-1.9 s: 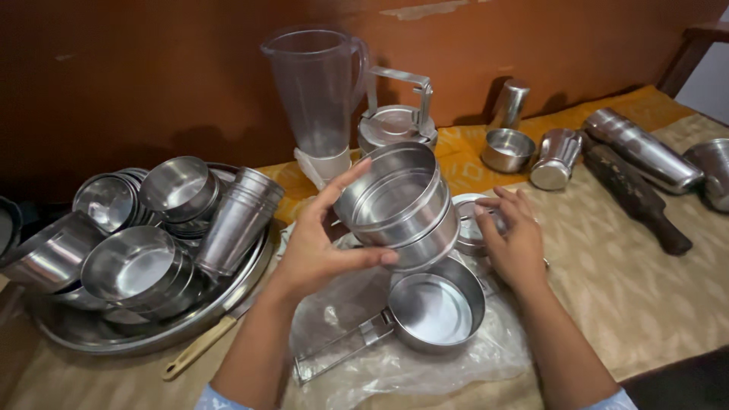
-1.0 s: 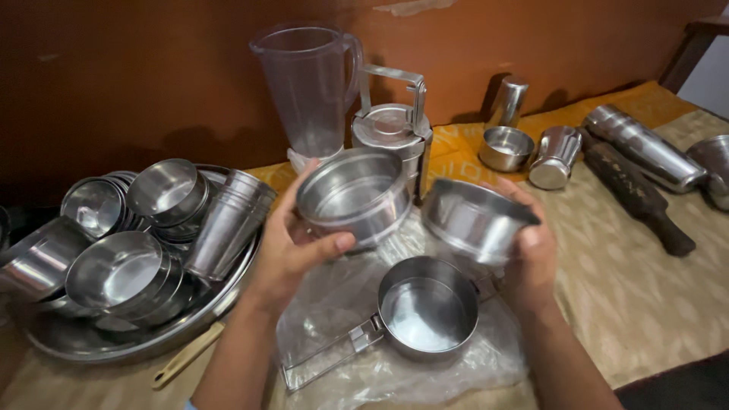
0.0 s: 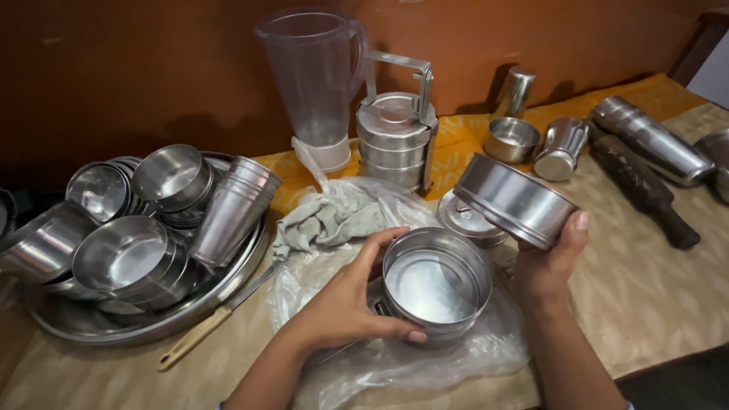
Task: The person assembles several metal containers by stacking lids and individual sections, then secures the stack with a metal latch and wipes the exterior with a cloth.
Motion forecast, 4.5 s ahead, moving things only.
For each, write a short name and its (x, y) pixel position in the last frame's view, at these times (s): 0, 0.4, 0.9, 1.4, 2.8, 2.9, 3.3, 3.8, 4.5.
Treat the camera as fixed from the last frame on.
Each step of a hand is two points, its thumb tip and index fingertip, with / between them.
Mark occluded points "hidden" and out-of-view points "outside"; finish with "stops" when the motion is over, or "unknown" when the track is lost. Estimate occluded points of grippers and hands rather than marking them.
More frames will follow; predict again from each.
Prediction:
steel tiffin section with ridged rim: (436, 282) (431, 318) (430, 319) (439, 307) (387, 275) stops
plain steel tiffin section: (516, 203) (455, 252) (441, 265) (446, 254) (392, 228) stops
steel tiffin base with wire latches: (431, 335) (431, 335) (431, 335) (431, 335) (387, 301) (383, 305) (369, 313) (375, 306) (363, 306)
left hand: (419, 341)/(408, 229) (419, 344)/(400, 228) (414, 342)/(400, 236) (421, 344)/(408, 235) (322, 333)/(298, 309) (306, 331)/(297, 300) (317, 267)/(313, 210) (326, 239)/(324, 204) (313, 244)/(311, 209)
right hand: (589, 216)/(542, 187) (503, 288)/(476, 211) (481, 309)/(460, 218) (507, 316)/(473, 192) (493, 200)/(500, 198) (466, 200)/(467, 188) (452, 215)/(446, 190) (463, 220)/(472, 199) (495, 212)/(489, 179)

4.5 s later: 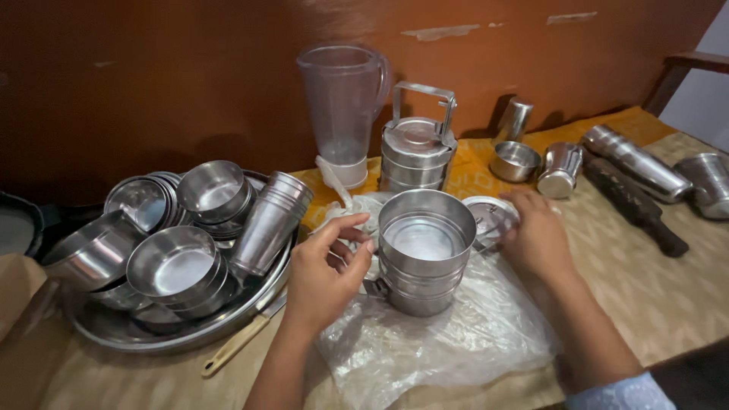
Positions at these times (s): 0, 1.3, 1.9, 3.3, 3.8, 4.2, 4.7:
steel tiffin section with ridged rim: (423, 277) (419, 282) (418, 283) (421, 264) (438, 273) (507, 202) (514, 205)
plain steel tiffin section: (426, 233) (425, 258) (423, 260) (403, 220) (408, 226) (391, 221) (422, 252)
round steel tiffin lid: (490, 221) (424, 220) (420, 221) (489, 230) (497, 237) stops
left hand: (368, 247)/(365, 216) (414, 291)/(374, 206) (439, 288)/(388, 209) (418, 269)/(376, 212) (412, 275)/(384, 216) (398, 253)/(363, 207) (433, 299)/(373, 231)
right hand: (514, 222)/(508, 192) (443, 262)/(398, 195) (441, 270)/(397, 206) (475, 262)/(486, 207) (450, 317)/(463, 191) (521, 214)/(533, 174) (552, 225)/(528, 188)

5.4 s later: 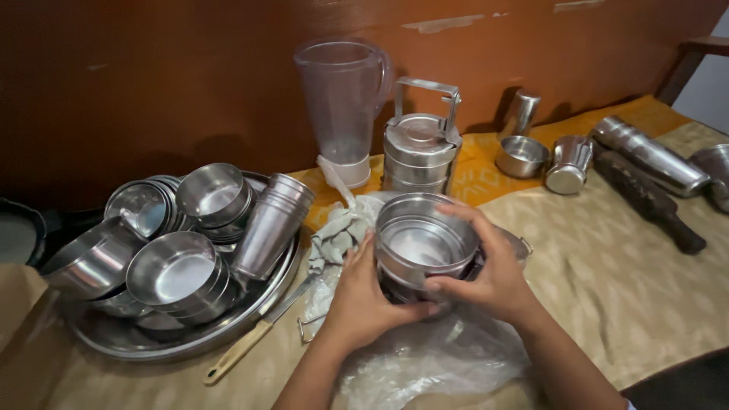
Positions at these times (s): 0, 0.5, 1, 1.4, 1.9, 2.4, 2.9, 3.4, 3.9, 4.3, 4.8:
steel tiffin section with ridged rim: (425, 241) (483, 215) (441, 238) (430, 241) (427, 237) (426, 237) (423, 265) (422, 263) (420, 262) (412, 264) (436, 253)
plain steel tiffin section: (415, 287) (426, 260) (423, 283) (417, 285) (424, 280) (421, 290) (421, 290) (421, 290) (421, 290) (421, 290) (427, 283)
round steel tiffin lid: (502, 248) (502, 248) (502, 248) (502, 248) (502, 248) (513, 224) (365, 289) (356, 267) (385, 259) (399, 251) (428, 217)
left hand: (434, 312)/(378, 228) (433, 314)/(384, 234) (435, 312)/(389, 229) (434, 311)/(389, 231) (426, 309)/(380, 234) (398, 262)/(373, 217) (409, 279)/(382, 211) (412, 279)/(379, 211) (418, 281)/(382, 215) (409, 284)/(381, 219) (445, 247)/(411, 157)
right hand: (427, 286)/(440, 207) (530, 241)/(496, 190) (439, 284)/(466, 199) (429, 289)/(449, 200) (493, 230)/(486, 198) (531, 231)/(520, 197) (441, 273)/(413, 221) (423, 273)/(413, 219) (432, 267)/(420, 218) (425, 272)/(414, 221) (421, 303)/(480, 200)

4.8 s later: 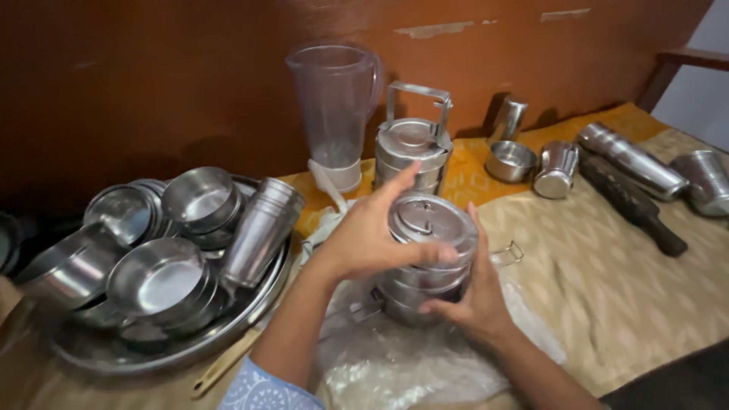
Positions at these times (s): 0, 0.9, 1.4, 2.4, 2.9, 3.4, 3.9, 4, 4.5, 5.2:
round steel tiffin lid: (433, 228) (438, 215) (436, 219) (454, 223) (450, 224) (439, 218) (448, 206) (451, 206) (452, 208) (452, 212)
left hand: (440, 253)/(406, 163) (440, 270)/(418, 200) (418, 278)/(431, 202) (446, 286)/(434, 205) (447, 282)/(422, 199) (417, 264)/(395, 166) (435, 270)/(437, 210) (439, 271)/(438, 211) (439, 264)/(426, 207) (434, 272)/(428, 208)
right hand: (415, 310)/(474, 206) (415, 301)/(443, 229) (418, 303)/(446, 231) (422, 305)/(447, 228) (420, 302)/(448, 226) (432, 294)/(442, 200) (417, 291)/(428, 211) stops

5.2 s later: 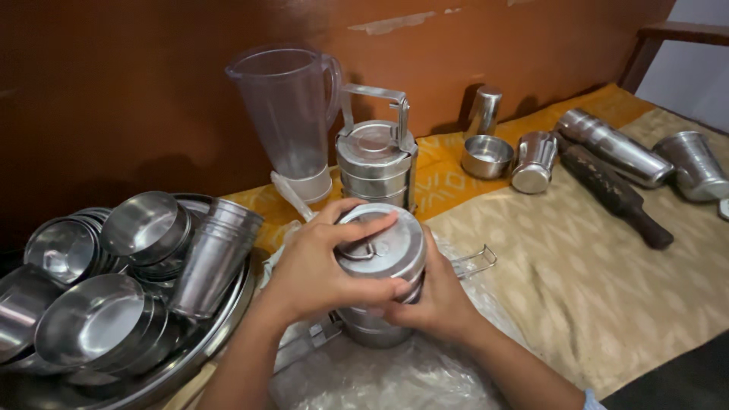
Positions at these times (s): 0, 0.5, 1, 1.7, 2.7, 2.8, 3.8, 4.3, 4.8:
steel tiffin section with ridged rim: (379, 277) (382, 281) (381, 284) (381, 283) (369, 282) (369, 283) (366, 286) (317, 239) (328, 246)
plain steel tiffin section: (376, 312) (380, 312) (378, 310) (377, 311) (374, 309) (374, 309) (374, 309) (342, 267) (350, 275)
steel tiffin base with wire latches: (375, 334) (375, 334) (375, 334) (375, 334) (381, 324) (380, 326) (367, 338) (359, 299) (365, 308)
round steel tiffin lid: (378, 243) (379, 244) (379, 243) (381, 245) (367, 244) (366, 245) (363, 245) (298, 220) (313, 225)
left hand: (391, 294)/(386, 221) (386, 297)/(386, 226) (345, 231)/(363, 198) (381, 266)/(350, 188) (375, 270)/(351, 207) (373, 270)/(349, 206) (371, 274)/(348, 209) (262, 227)/(294, 206) (276, 233)/(305, 207)
right hand: (383, 312)/(394, 223) (379, 312)/(393, 225) (384, 313)/(428, 205) (384, 318)/(430, 204) (481, 252)/(493, 249) (484, 241)/(491, 241) (447, 270)/(439, 238) (370, 347)/(420, 242) (404, 315)/(409, 254)

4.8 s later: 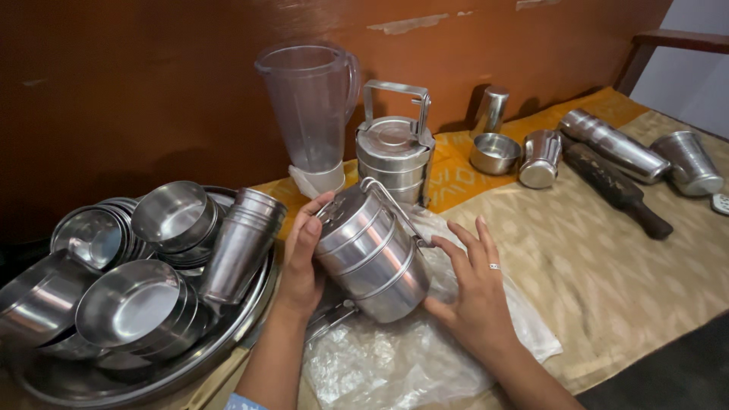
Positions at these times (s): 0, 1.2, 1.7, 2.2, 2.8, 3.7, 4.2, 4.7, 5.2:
steel tiffin section with ridged rim: (358, 233) (389, 251) (396, 251) (401, 249) (405, 238) (409, 225) (424, 213) (405, 224) (388, 218)
plain steel tiffin section: (376, 262) (397, 281) (399, 281) (403, 278) (405, 270) (409, 256) (417, 243) (405, 254) (383, 250)
steel tiffin base with wire latches: (393, 293) (404, 312) (404, 312) (410, 311) (413, 309) (412, 292) (414, 283) (409, 290) (384, 288)
round steel tiffin lid: (343, 213) (378, 223) (390, 222) (396, 221) (401, 212) (406, 199) (424, 190) (403, 197) (390, 191)
crumpled grey-green cloth: (325, 263) (325, 263) (325, 263) (325, 263) (325, 263) (325, 263) (325, 263) (341, 247) (339, 201)
left hand: (311, 220)/(332, 196) (366, 237)/(360, 196) (318, 266)/(307, 274) (309, 315)/(295, 285) (372, 248)/(358, 215) (341, 335)/(356, 295) (354, 330)/(361, 295) (334, 261)/(331, 249) (333, 216)/(320, 202)
right hand: (427, 300)/(434, 241) (417, 301)/(443, 204) (401, 314)/(441, 207) (402, 311)/(446, 206) (404, 303)/(452, 202) (408, 278)/(451, 198) (420, 266)/(465, 203) (399, 300)/(457, 199) (429, 285)/(463, 205)

